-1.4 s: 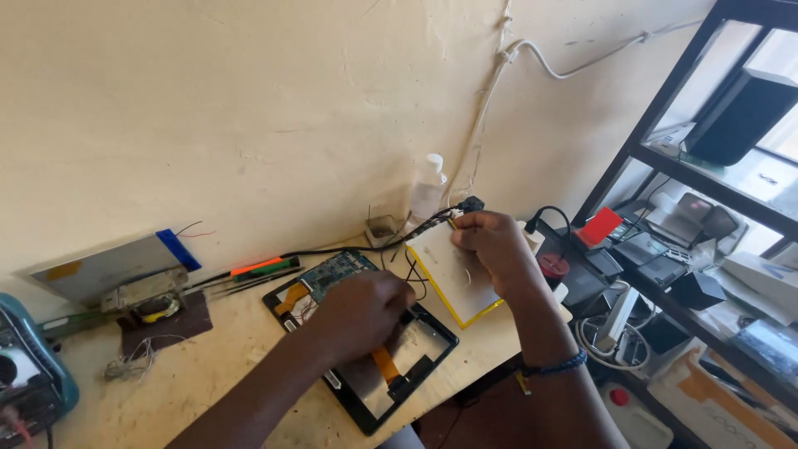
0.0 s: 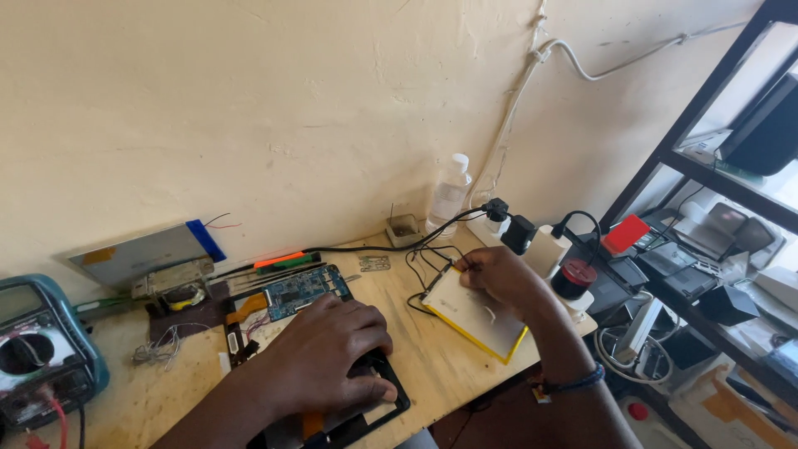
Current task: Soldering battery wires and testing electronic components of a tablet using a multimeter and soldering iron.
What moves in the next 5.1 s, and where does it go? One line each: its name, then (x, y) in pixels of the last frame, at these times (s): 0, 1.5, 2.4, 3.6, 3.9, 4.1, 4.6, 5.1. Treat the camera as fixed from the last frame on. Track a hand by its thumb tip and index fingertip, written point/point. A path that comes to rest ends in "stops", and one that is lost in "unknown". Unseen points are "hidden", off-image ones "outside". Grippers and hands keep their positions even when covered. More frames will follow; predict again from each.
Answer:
yellow-edged flat battery with black wires: (475, 312) (482, 292) (482, 292) (482, 292) (482, 292) (482, 292) (482, 260) (482, 229)
opened tablet with blue circuit board: (312, 368) (299, 361) (298, 360) (300, 362) (298, 361) (302, 354) stops
small perforated metal plate: (374, 263) (374, 263) (374, 263) (384, 279) stops
left hand: (396, 396)/(388, 354) (383, 395)/(374, 356) (384, 396)/(377, 354) (384, 395)/(376, 353) (390, 367)/(374, 351) (397, 341)/(385, 333) (397, 317)/(397, 317) (399, 316)/(396, 317)
right hand: (462, 282)/(453, 272) (438, 231)/(430, 228) (439, 240)/(425, 240) (409, 278)/(388, 277) (445, 241)/(431, 242) (457, 269)/(469, 249) (458, 284)/(468, 281) (476, 192)/(494, 207)

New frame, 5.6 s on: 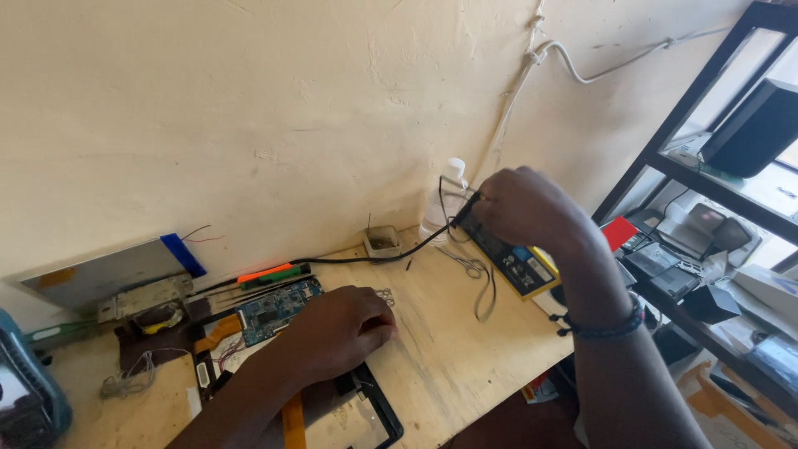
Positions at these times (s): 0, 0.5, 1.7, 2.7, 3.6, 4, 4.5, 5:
yellow-edged flat battery with black wires: (511, 253) (517, 234) (473, 311) stops
opened tablet with blue circuit board: (293, 380) (293, 380) (293, 380) (298, 397) (287, 411) stops
left hand: (392, 333)/(388, 335) (387, 326)/(383, 328) (264, 258)/(275, 263) (158, 338)/(171, 333) (173, 349)/(193, 333) (176, 349)/(184, 344) (181, 340)/(187, 333) (190, 321)/(203, 317)
right hand: (485, 207)/(507, 221) (502, 188)/(521, 201) (353, 287)/(342, 292) (314, 280)/(308, 275) (323, 288)/(312, 284) (345, 256)/(337, 253) (332, 275)/(327, 282) (311, 305)/(311, 307)

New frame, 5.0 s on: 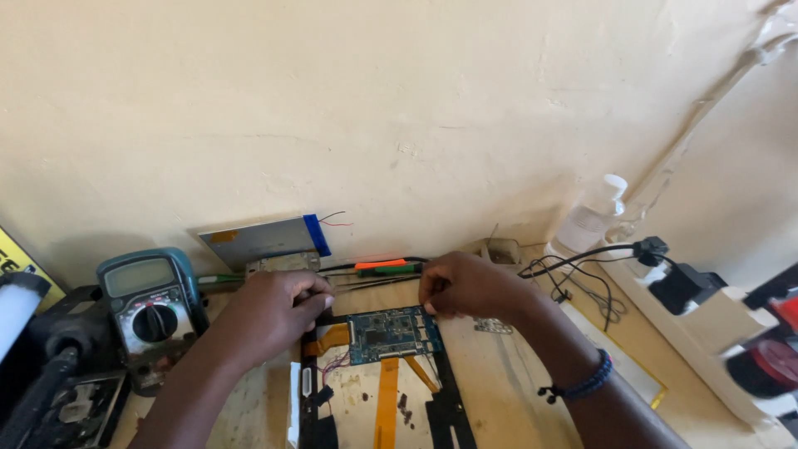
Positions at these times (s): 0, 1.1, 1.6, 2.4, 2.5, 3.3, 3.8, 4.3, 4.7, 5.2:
left hand: (323, 297)/(332, 295) (283, 254)/(296, 239) (304, 266)/(318, 255) (328, 271)/(336, 269) (328, 271)/(337, 269) (324, 270)/(330, 267) (326, 272)/(329, 283) (320, 273)/(326, 273) (319, 276)/(330, 267) (338, 292)/(337, 286)
right hand: (428, 306)/(427, 309) (432, 251)/(422, 252) (421, 259)/(412, 263) (424, 263)/(415, 265) (430, 264)/(420, 267) (436, 266)/(424, 268) (442, 270)/(428, 272) stops

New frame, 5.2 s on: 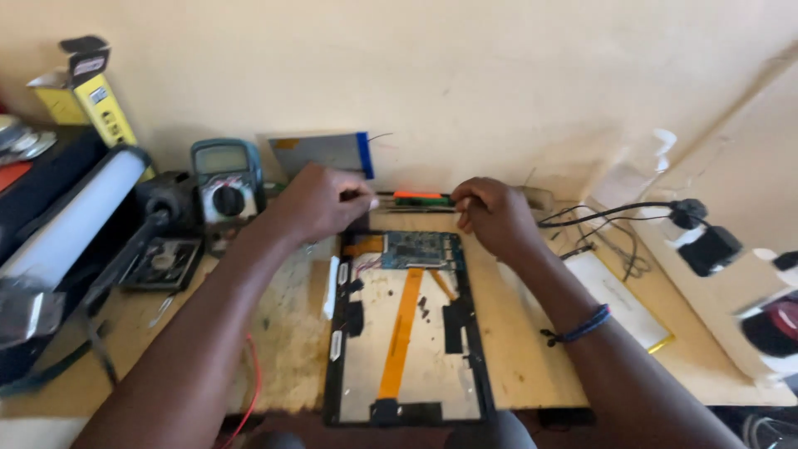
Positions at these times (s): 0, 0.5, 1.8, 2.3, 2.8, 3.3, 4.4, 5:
left hand: (375, 201)/(374, 199) (377, 228)/(374, 228) (341, 237)/(356, 221) (337, 243)/(348, 235) (339, 238)/(346, 236) (350, 216)/(357, 224) (365, 219)/(370, 227) (370, 197)/(376, 214)
right hand: (471, 201)/(455, 202) (457, 207)/(448, 205) (453, 213)/(443, 211) (463, 213)/(448, 210) (468, 208)/(458, 209) (452, 229)/(448, 223) (449, 224)/(445, 225) (445, 204)/(441, 208)

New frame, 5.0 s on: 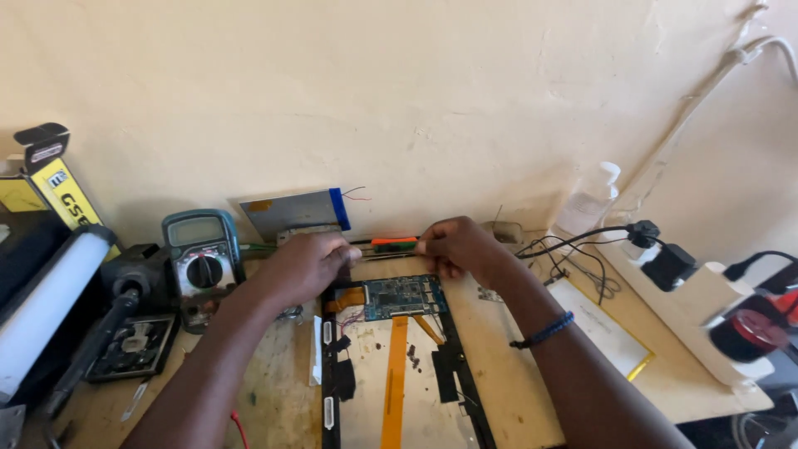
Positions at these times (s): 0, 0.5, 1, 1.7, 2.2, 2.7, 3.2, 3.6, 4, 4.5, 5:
left hand: (348, 252)/(356, 267) (348, 248)/(354, 261) (347, 236)/(354, 244) (341, 225)/(349, 233) (340, 225)/(350, 233) (340, 228)/(350, 236) (346, 236)/(354, 245) (342, 231)/(347, 240) (327, 206)/(332, 204) (203, 153)/(197, 147) (204, 160)/(205, 158)
right hand: (422, 248)/(418, 252) (424, 241)/(421, 242) (424, 237)/(420, 237) (418, 235)/(415, 234) (419, 235)/(415, 233) (418, 235)/(414, 233) (416, 242)/(411, 241) (420, 239)/(413, 238) (445, 202)/(440, 202) (417, 215)/(409, 213) (265, 372)/(227, 372)

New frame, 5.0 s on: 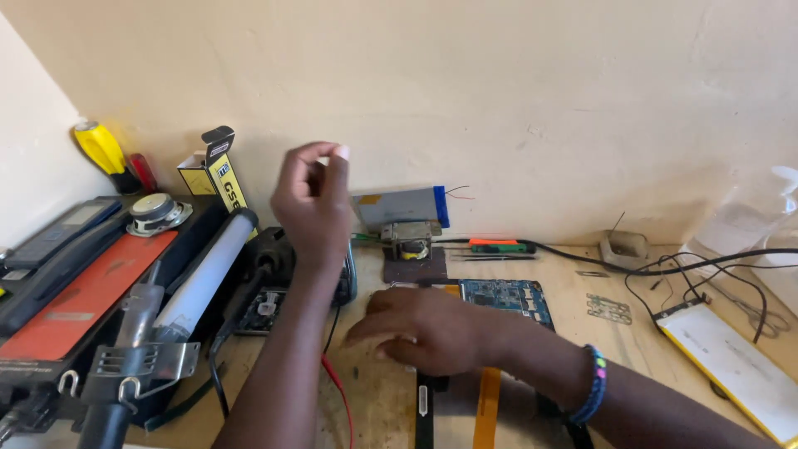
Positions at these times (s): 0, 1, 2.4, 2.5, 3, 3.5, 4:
red multimeter probe with lead: (327, 363) (467, 178) (456, 190) (441, 207) (438, 242) (408, 287) (390, 307)
black multimeter probe with lead: (333, 327) (335, 349) (428, 253) (434, 247) (410, 212) (365, 203) (352, 205)
left hand: (340, 153)/(341, 151) (340, 360)/(316, 372) (412, 278)/(429, 275) (407, 240)/(427, 230) (392, 210)/(419, 194) (331, 194)/(353, 187) (319, 195)/(337, 191)
right hand: (377, 347)/(346, 341) (470, 210)/(465, 206) (470, 229)/(458, 218) (460, 231)/(446, 227) (430, 263)/(428, 269) (415, 313)/(409, 310) (397, 333)/(391, 327)

